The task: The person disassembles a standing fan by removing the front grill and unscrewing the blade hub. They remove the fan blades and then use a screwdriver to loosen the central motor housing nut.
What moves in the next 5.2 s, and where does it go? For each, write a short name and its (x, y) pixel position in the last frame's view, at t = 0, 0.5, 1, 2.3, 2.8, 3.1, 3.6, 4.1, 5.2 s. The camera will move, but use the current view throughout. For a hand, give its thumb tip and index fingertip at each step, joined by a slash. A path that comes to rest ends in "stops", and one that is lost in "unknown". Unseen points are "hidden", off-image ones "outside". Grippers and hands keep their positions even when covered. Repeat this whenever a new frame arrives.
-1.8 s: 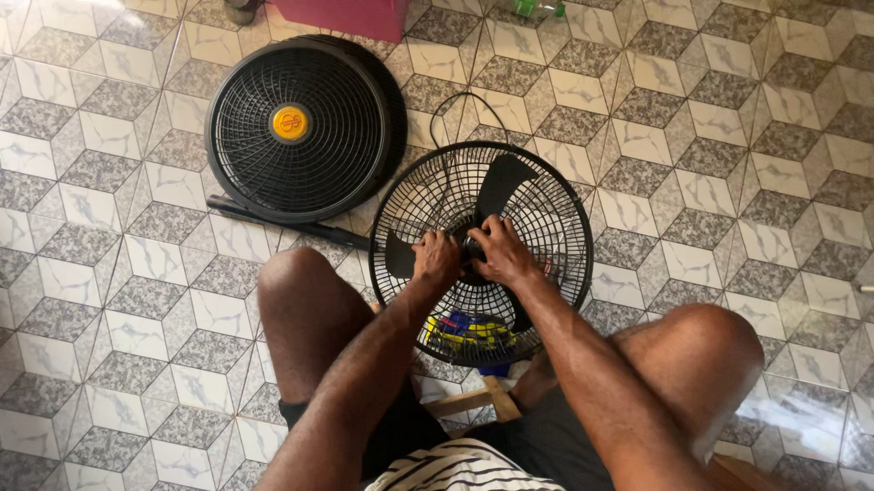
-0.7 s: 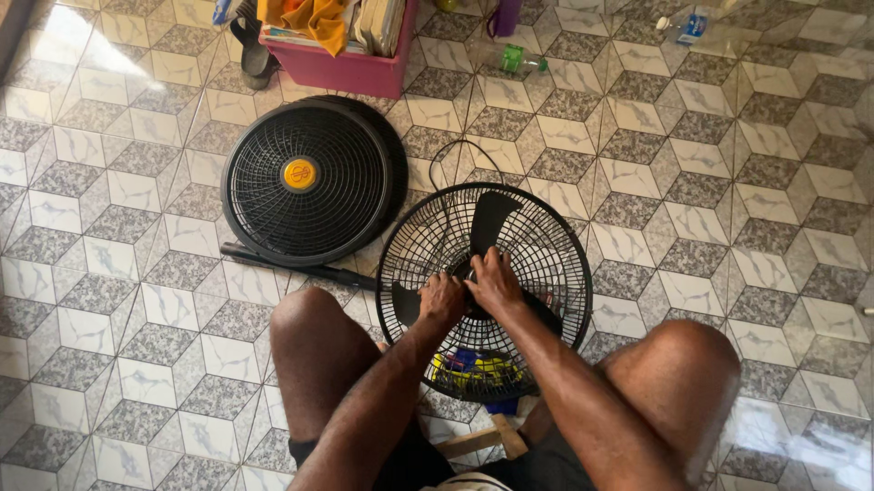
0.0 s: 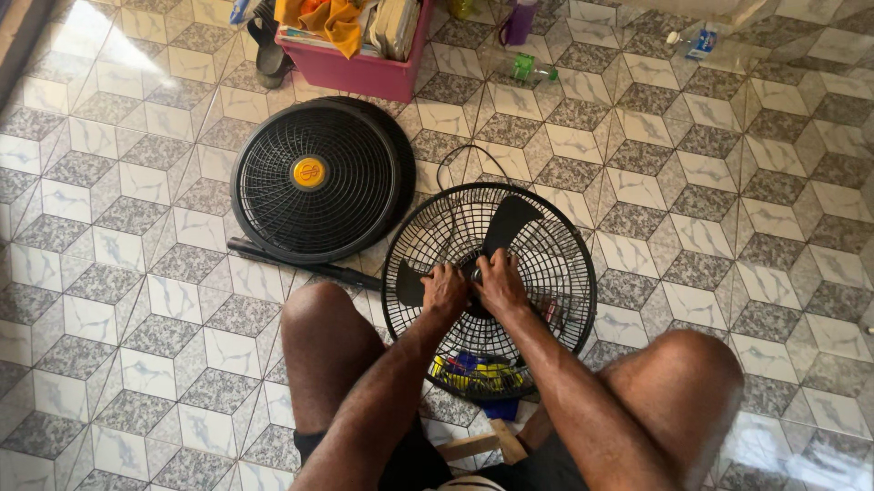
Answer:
left hand: (467, 305)/(455, 275) (468, 299)/(453, 274) (467, 298)/(454, 273) (469, 301)/(454, 276) (471, 306)/(455, 279) (473, 304)/(456, 282) (476, 306)/(457, 285) (476, 298)/(459, 287) (477, 303)/(459, 303)

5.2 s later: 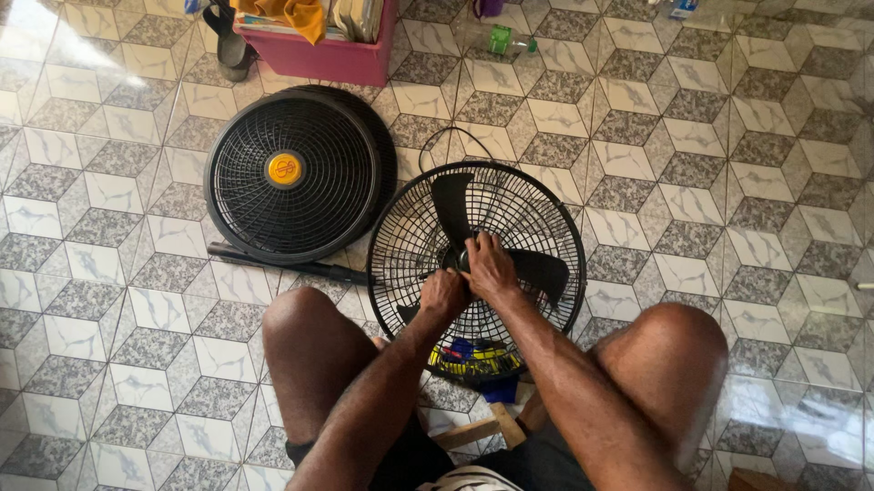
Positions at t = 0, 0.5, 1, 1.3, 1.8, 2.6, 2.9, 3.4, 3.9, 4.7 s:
left hand: (470, 292)/(452, 292) (468, 285)/(453, 283) (474, 298)/(441, 281) (465, 310)/(447, 285) (458, 304)/(444, 278) (480, 311)/(463, 303) (472, 306)/(450, 289) (481, 308)/(467, 301) (488, 307)/(465, 299) (490, 308)/(475, 303)
right hand: (462, 276)/(473, 240) (457, 269)/(471, 246) (466, 278)/(472, 246) (459, 275)/(470, 248) (464, 276)/(471, 247) (464, 270)/(465, 256) stops

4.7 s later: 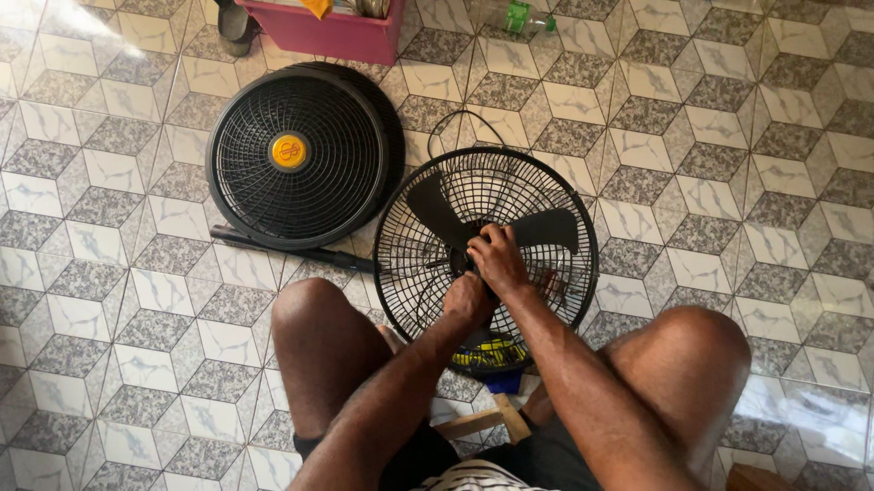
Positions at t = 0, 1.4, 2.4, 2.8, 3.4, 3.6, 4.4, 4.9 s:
left hand: (494, 293)/(479, 288) (483, 293)/(466, 229) (471, 273)/(459, 234) (475, 269)/(455, 235) (479, 270)/(456, 243) stops

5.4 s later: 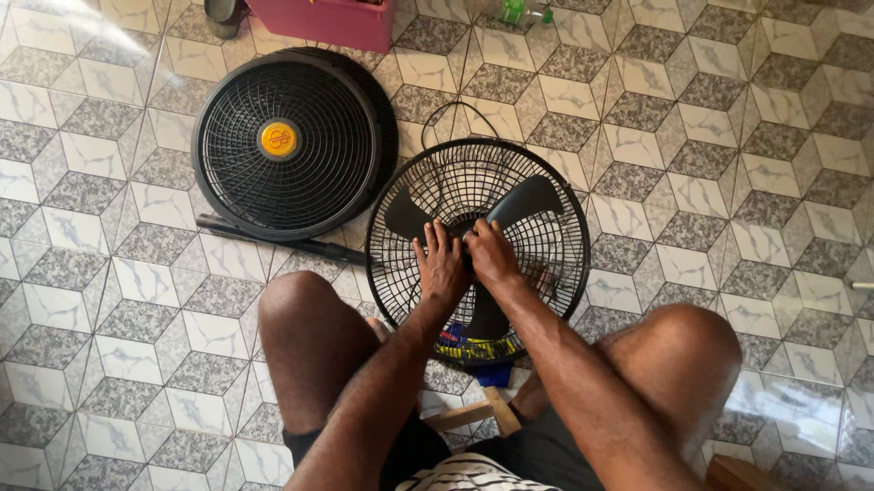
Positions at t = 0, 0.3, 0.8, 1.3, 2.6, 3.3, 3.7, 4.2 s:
left hand: (475, 271)/(453, 235) (471, 274)/(451, 239) (476, 276)/(452, 235) (470, 262)/(454, 234) (471, 265)/(450, 234) (450, 271)/(450, 259) (461, 283)/(445, 252) (472, 289)/(449, 255)
right hand: (475, 246)/(470, 241) (473, 251)/(463, 243) (471, 249)/(466, 244) (477, 253)/(462, 233) (472, 248)/(460, 237) (467, 250)/(473, 242) (481, 246)/(471, 237) (470, 252)/(486, 233)

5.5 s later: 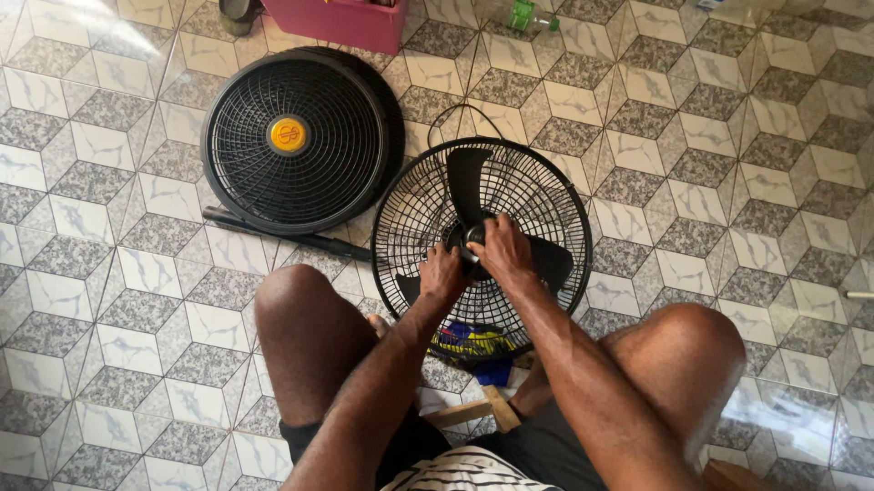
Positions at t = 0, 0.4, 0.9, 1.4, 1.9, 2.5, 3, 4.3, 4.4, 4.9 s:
right hand: (471, 246)/(491, 227) (470, 244)/(480, 234) (476, 245)/(470, 233) (472, 253)/(472, 228) (467, 236)/(477, 223) (466, 239)/(478, 219) (471, 243)/(478, 225) (462, 250)/(464, 235) stops

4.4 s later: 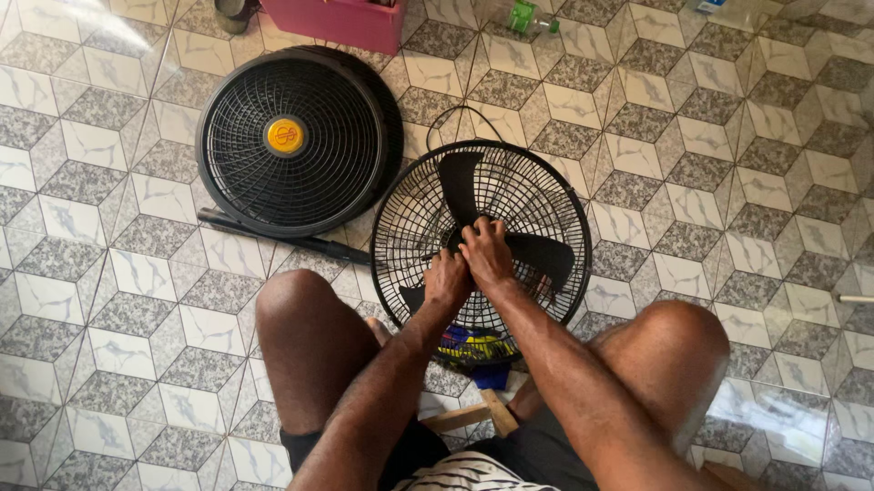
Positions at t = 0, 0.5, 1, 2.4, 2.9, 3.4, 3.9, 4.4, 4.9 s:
left hand: (477, 280)/(455, 263) (475, 276)/(460, 261) (478, 279)/(455, 257) (487, 293)/(472, 280) (467, 248)/(458, 230) (460, 250)/(461, 223) (461, 260)/(463, 242) (465, 264)/(462, 250) (467, 264)/(467, 253)
right hand: (461, 248)/(468, 232) (464, 250)/(465, 235) (480, 257)/(473, 231) (473, 257)/(469, 237) (481, 248)/(472, 234) (472, 259)/(472, 234) (476, 245)/(469, 236) (477, 253)/(471, 238) (480, 257)/(473, 233)

